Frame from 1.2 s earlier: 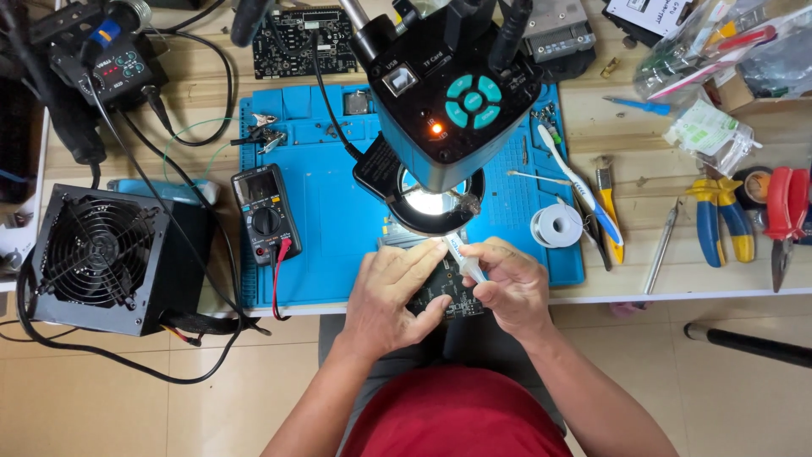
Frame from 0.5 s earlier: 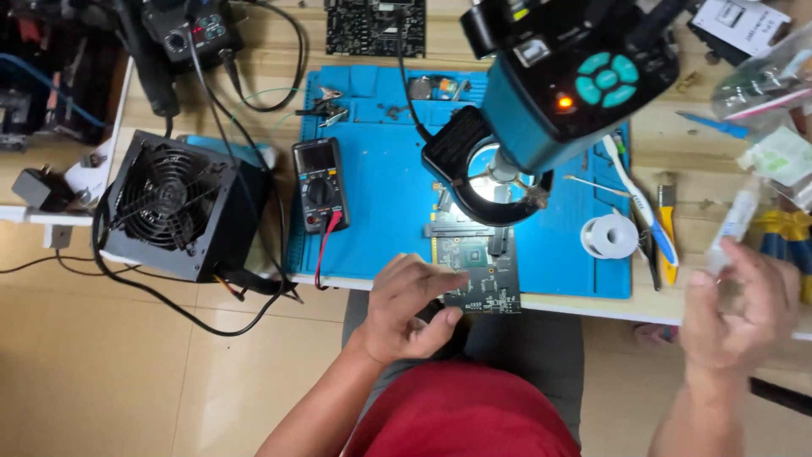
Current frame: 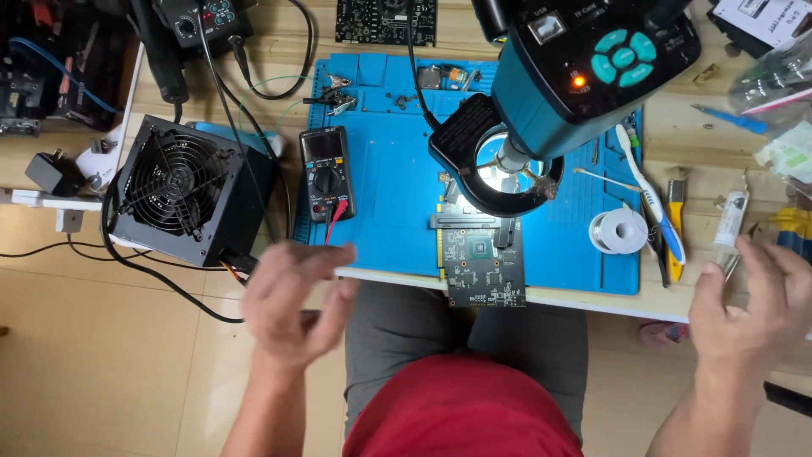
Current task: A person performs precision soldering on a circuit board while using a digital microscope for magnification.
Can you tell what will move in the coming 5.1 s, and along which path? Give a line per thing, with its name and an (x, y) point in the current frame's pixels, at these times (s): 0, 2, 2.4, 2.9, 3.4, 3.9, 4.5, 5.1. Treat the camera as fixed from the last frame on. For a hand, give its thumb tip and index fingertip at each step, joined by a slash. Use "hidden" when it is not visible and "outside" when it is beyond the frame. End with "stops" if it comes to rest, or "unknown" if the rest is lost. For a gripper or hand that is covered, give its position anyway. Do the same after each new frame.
blue-handled soldering iron: hidden (449, 404) (657, 395) (695, 403) (692, 389) (666, 393) (607, 380) (575, 378)
white spool of solder wire: (619, 231) (619, 231) (619, 231) hidden hidden hidden (520, 372) (439, 331)
left hand: (349, 279)/(349, 259) outside outside (638, 288)/(672, 220) (642, 232)/(650, 224) (577, 386)/(582, 391) (540, 369)/(551, 377) (471, 317)/(469, 333)
right hand: (720, 263)/(742, 242) outside (618, 452)/(634, 405) (632, 414)/(681, 422) (629, 402)/(675, 405) (611, 393)/(640, 408) (570, 399)/(578, 396) (557, 404)/(570, 396)

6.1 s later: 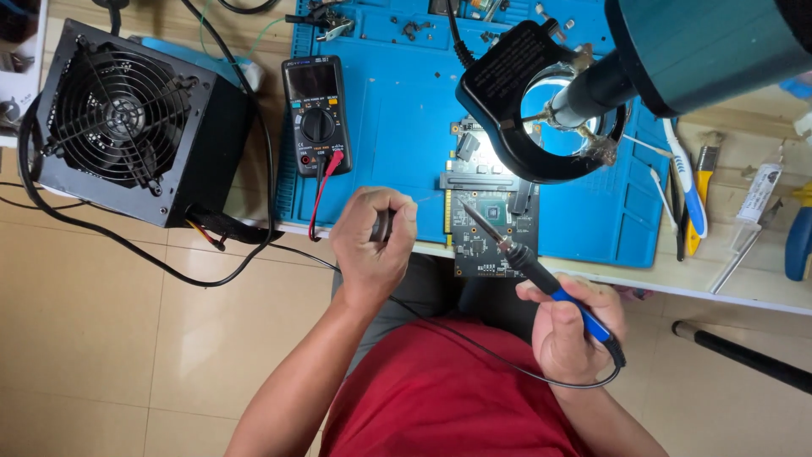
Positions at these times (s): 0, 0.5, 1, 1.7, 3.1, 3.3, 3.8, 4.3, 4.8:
blue-handled soldering iron: (543, 279) (578, 231) (568, 231) stops
white spool of solder wire: (382, 226) (417, 184) stops
left hand: (408, 206)/(409, 211) (443, 164)/(439, 171) stops
right hand: (563, 304)/(564, 283) (603, 254)/(598, 237) (590, 247)/(587, 234) stops

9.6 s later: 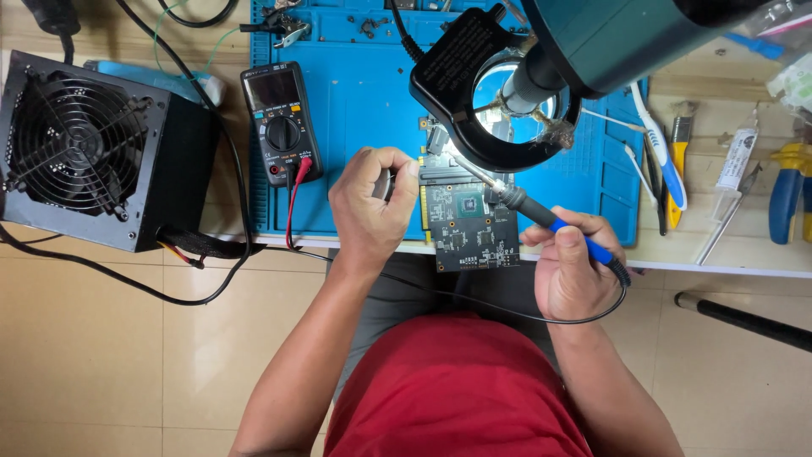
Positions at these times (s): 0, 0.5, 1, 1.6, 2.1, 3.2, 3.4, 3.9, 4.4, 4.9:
blue-handled soldering iron: (540, 216) (541, 215) (541, 215) (550, 208) (540, 218) (565, 195) stops
white spool of solder wire: (383, 185) (383, 185) (383, 185) (363, 189) (392, 174) (390, 182) stops
left hand: (409, 164)/(408, 170) (409, 164)/(408, 169) (410, 164)/(409, 169) (378, 165)/(379, 174) (407, 157)/(406, 168) stops
right hand: (569, 230)/(558, 213) (569, 230)/(558, 214) (570, 231)/(559, 214) (567, 223)/(573, 209) (547, 234)/(552, 226) (576, 196)/(573, 194) stops

